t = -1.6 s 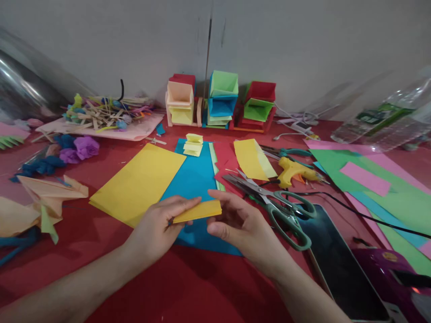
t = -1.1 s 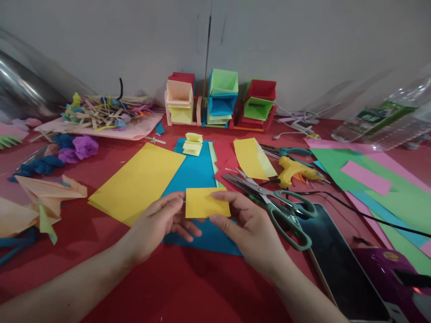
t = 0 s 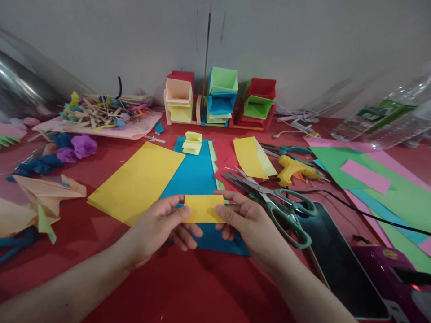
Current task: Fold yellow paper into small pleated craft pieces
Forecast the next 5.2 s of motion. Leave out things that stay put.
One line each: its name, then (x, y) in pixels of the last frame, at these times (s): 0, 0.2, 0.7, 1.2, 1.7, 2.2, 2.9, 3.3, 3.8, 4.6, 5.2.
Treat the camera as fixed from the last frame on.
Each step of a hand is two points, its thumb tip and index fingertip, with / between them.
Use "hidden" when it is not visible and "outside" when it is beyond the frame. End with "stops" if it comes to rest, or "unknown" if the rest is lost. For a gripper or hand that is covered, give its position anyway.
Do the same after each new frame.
small folded yellow paper: (204, 208) (204, 208) (202, 215) (207, 239) (206, 247) (209, 248) (209, 240) (205, 244) (197, 220) (204, 212) (207, 212)
left hand: (196, 207)/(193, 208) (195, 207)/(194, 205) (196, 210)/(193, 221) (203, 229)/(196, 245) (202, 233)/(194, 250) (202, 239)/(194, 254) (204, 230)/(190, 245) (198, 222)/(192, 238) (188, 200)/(188, 215) (195, 203)/(199, 206) (200, 218)/(200, 194)
right hand: (215, 203)/(213, 194) (214, 204)/(213, 194) (211, 210)/(211, 193) (209, 218)/(210, 231) (202, 230)/(200, 236) (204, 219)/(204, 234) (208, 219)/(210, 230) (204, 220)/(204, 229) (218, 206)/(220, 215) (213, 206)/(212, 205) (208, 212)/(212, 194)

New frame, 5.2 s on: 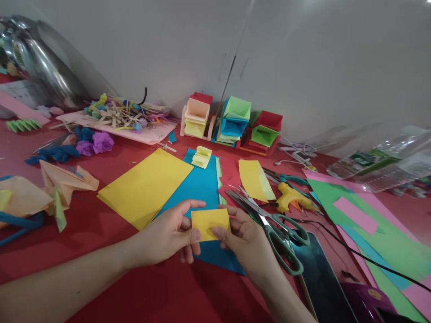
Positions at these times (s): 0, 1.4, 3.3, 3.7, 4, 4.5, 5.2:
small folded yellow paper: (210, 224) (214, 226) (200, 210) (202, 208) (201, 211) (204, 216) (206, 232)
left hand: (204, 229)/(205, 206) (211, 260)/(207, 221) (193, 202)/(201, 202) (198, 206)/(209, 205) (194, 202)/(203, 198) (199, 206)/(207, 204) (202, 215)/(208, 217)
right hand: (212, 225)/(216, 208) (218, 225)/(219, 202) (217, 238)/(208, 213) (222, 229)/(217, 213) (219, 227)/(227, 197) (218, 227)/(222, 227) (221, 234)/(217, 225)

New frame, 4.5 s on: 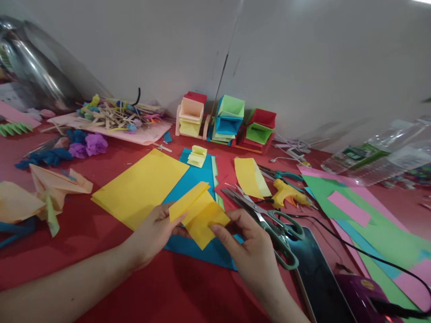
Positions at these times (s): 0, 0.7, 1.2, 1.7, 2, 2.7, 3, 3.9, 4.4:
small folded yellow paper: (199, 214) (201, 230) (207, 231) (206, 227) (204, 228) (200, 248) (208, 240) (203, 214) (200, 210)
left hand: (194, 205)/(203, 203) (197, 214)/(204, 215) (204, 227)/(215, 229) (199, 220)/(214, 238) (198, 222)/(208, 251) (203, 228)/(199, 251) (203, 233)/(190, 254) (196, 213)/(186, 238) (194, 210)/(185, 228)
right hand: (213, 225)/(218, 224) (217, 232)/(213, 223) (213, 227)/(222, 224) (214, 227)/(224, 227) (212, 230)/(223, 228) (196, 257)/(201, 246) (202, 246)/(208, 236) (213, 234)/(211, 222) (206, 239)/(206, 227)

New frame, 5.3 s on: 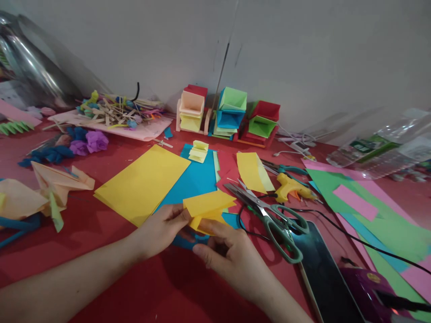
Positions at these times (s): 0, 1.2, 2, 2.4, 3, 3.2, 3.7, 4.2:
small folded yellow paper: (207, 212) (207, 226) (209, 226) (220, 234) (211, 218) (214, 223) (212, 230) (209, 229)
left hand: (201, 211)/(207, 221) (207, 226)/(214, 222) (197, 219)/(199, 198) (212, 265)/(229, 241) (199, 219)/(207, 208) (209, 224)/(212, 219) (207, 223)/(211, 217) (206, 219)/(209, 211)
right hand: (195, 248)/(192, 228) (211, 222)/(210, 208) (218, 229)/(213, 210) (216, 230)/(218, 205) (251, 213)/(239, 195) (226, 227)/(230, 219) (224, 223)/(222, 229) (220, 227)/(219, 242)

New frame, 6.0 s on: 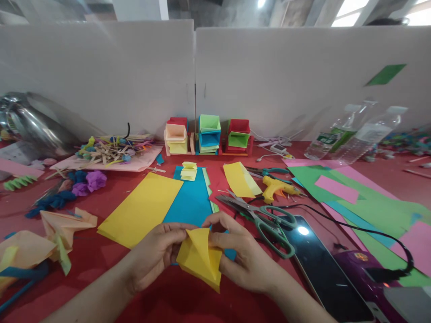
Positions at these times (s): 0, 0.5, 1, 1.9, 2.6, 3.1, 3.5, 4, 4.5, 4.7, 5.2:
small folded yellow paper: (201, 256) (202, 244) (206, 241) (205, 244) (204, 244) (203, 245) (201, 245) (199, 237) (199, 241) (199, 243) (202, 238)
left hand: (193, 233)/(199, 232) (192, 229)/(197, 225) (193, 232)/(198, 224) (196, 239)/(201, 233) (198, 244)/(204, 237) (199, 241)/(203, 235) (195, 234)/(199, 239) (189, 230)/(188, 241) (184, 220)/(184, 229) (184, 217)/(182, 232) (176, 207)/(182, 220)
right hand: (216, 256)/(201, 256) (219, 240)/(207, 227) (217, 227)/(206, 224) (215, 225)/(207, 221) (213, 225)/(213, 232) (213, 226)/(212, 233) (212, 227)/(210, 234) (215, 226)/(213, 228) (215, 230)/(216, 244) (214, 231)/(217, 247) (216, 227)/(219, 244)

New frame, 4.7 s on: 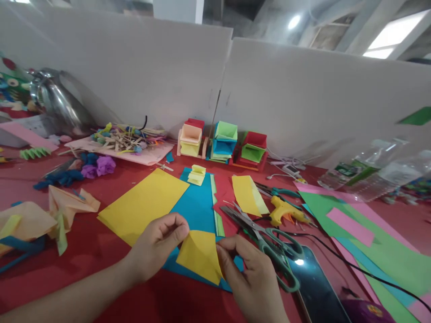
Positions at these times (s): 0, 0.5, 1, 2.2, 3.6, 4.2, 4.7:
small folded yellow paper: (200, 255) (204, 250) (198, 255) (198, 246) (199, 244) (201, 250) (177, 258)
left hand: (189, 224)/(184, 239) (182, 211)/(185, 226) (190, 230)/(192, 240) (192, 231)/(197, 237) (199, 243)/(201, 251) (198, 249)/(204, 248) (183, 236)/(177, 248)
right hand: (218, 246)/(219, 263) (221, 242)/(221, 260) (220, 251)/(218, 263) (214, 247)/(212, 246) (204, 251)/(205, 240) (202, 255)/(205, 258) (227, 273)/(207, 245)

